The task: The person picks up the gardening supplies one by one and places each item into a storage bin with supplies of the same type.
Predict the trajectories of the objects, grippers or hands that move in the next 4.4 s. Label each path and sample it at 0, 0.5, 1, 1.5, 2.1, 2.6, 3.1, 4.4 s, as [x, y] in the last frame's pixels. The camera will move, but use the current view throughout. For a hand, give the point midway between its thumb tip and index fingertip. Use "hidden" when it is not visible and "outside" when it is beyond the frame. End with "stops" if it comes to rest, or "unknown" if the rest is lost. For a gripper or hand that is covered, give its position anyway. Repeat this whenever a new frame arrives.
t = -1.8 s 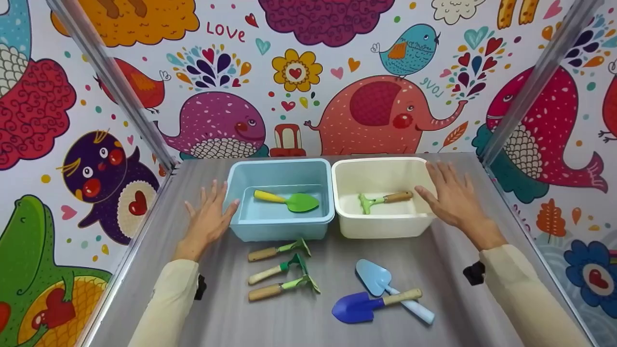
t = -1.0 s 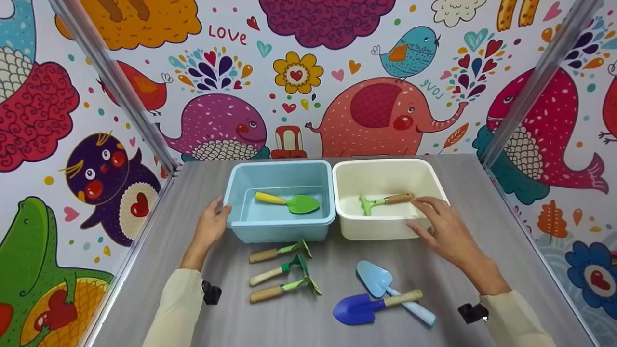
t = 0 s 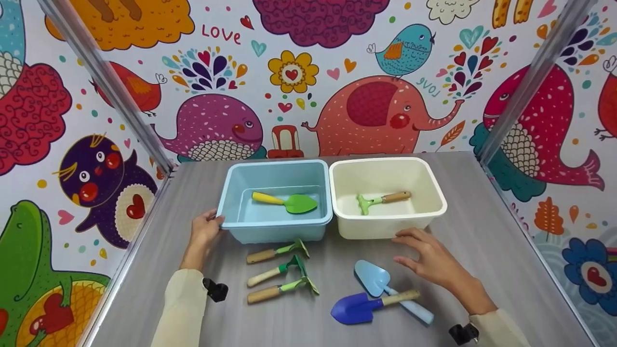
dark blue trowel with wooden handle: [371, 306] [371, 306] [371, 306] [370, 306] [371, 304] [369, 289] [362, 273] [328, 235]
right hand: [393, 255] [389, 279] [382, 299] [385, 308] [386, 307] [383, 294] [378, 277] [347, 239]

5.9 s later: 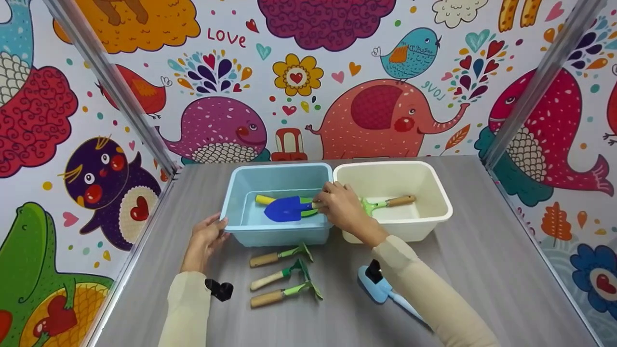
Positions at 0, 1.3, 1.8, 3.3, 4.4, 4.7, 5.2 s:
dark blue trowel with wooden handle: [301, 207] [292, 213] [289, 215] [280, 222] stops
right hand: [315, 210] [305, 216] [303, 216] [295, 206] [324, 222] [328, 229] [347, 239]

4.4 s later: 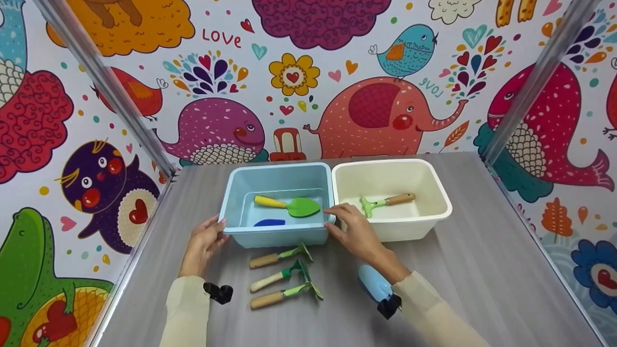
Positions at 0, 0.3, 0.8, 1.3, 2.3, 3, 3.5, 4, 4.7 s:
light blue plastic trowel: [383, 290] [383, 290] [383, 290] [383, 290] [383, 290] [383, 290] [383, 290] [384, 304] [390, 295]
right hand: [323, 222] [327, 230] [346, 239] [360, 250] [375, 277] [388, 288] [394, 300] [397, 305] [399, 303]

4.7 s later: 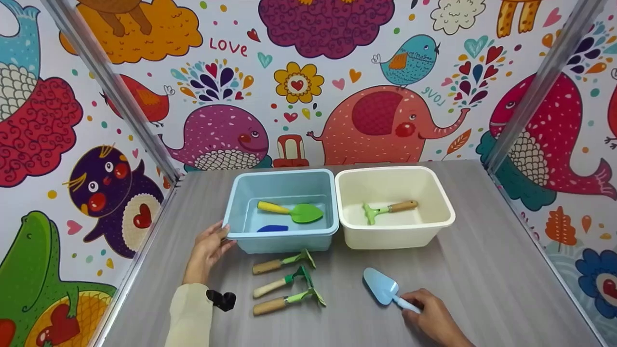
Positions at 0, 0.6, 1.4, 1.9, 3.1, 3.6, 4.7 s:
light blue plastic trowel: [395, 298] [391, 290] [382, 277] [373, 266] [345, 247] [338, 236] [325, 221]
right hand: [402, 311] [397, 302] [389, 289] [381, 278] [354, 259] [346, 247] [334, 230]

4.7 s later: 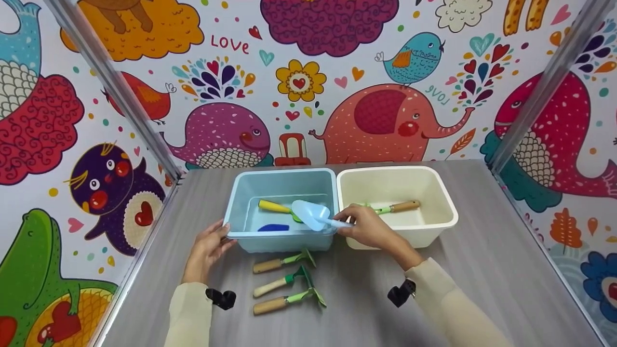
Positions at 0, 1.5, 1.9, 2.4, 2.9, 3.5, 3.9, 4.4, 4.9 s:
light blue plastic trowel: [326, 222] [310, 218] [305, 219] [304, 222] [300, 226] [293, 228] stops
right hand: [335, 230] [315, 225] [311, 225] [309, 226] [306, 226] [298, 224] [302, 222] [311, 223] [329, 221]

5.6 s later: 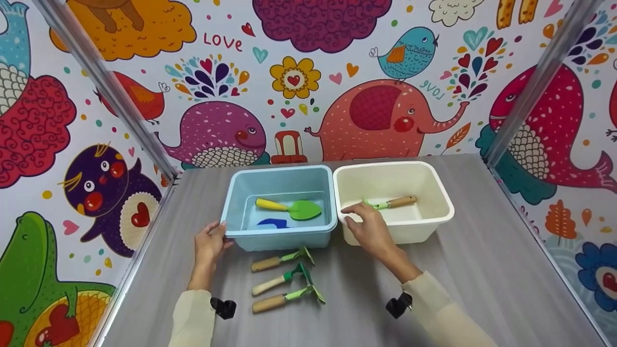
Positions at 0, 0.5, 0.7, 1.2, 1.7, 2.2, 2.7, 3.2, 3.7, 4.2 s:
left hand: [219, 227] [218, 238] [220, 243] [231, 256] [253, 259] [275, 283] [284, 294] [287, 302] [285, 304] [290, 302]
right hand: [344, 220] [364, 217] [372, 215] [401, 209] [423, 203] [442, 200] [450, 201] [446, 204] stops

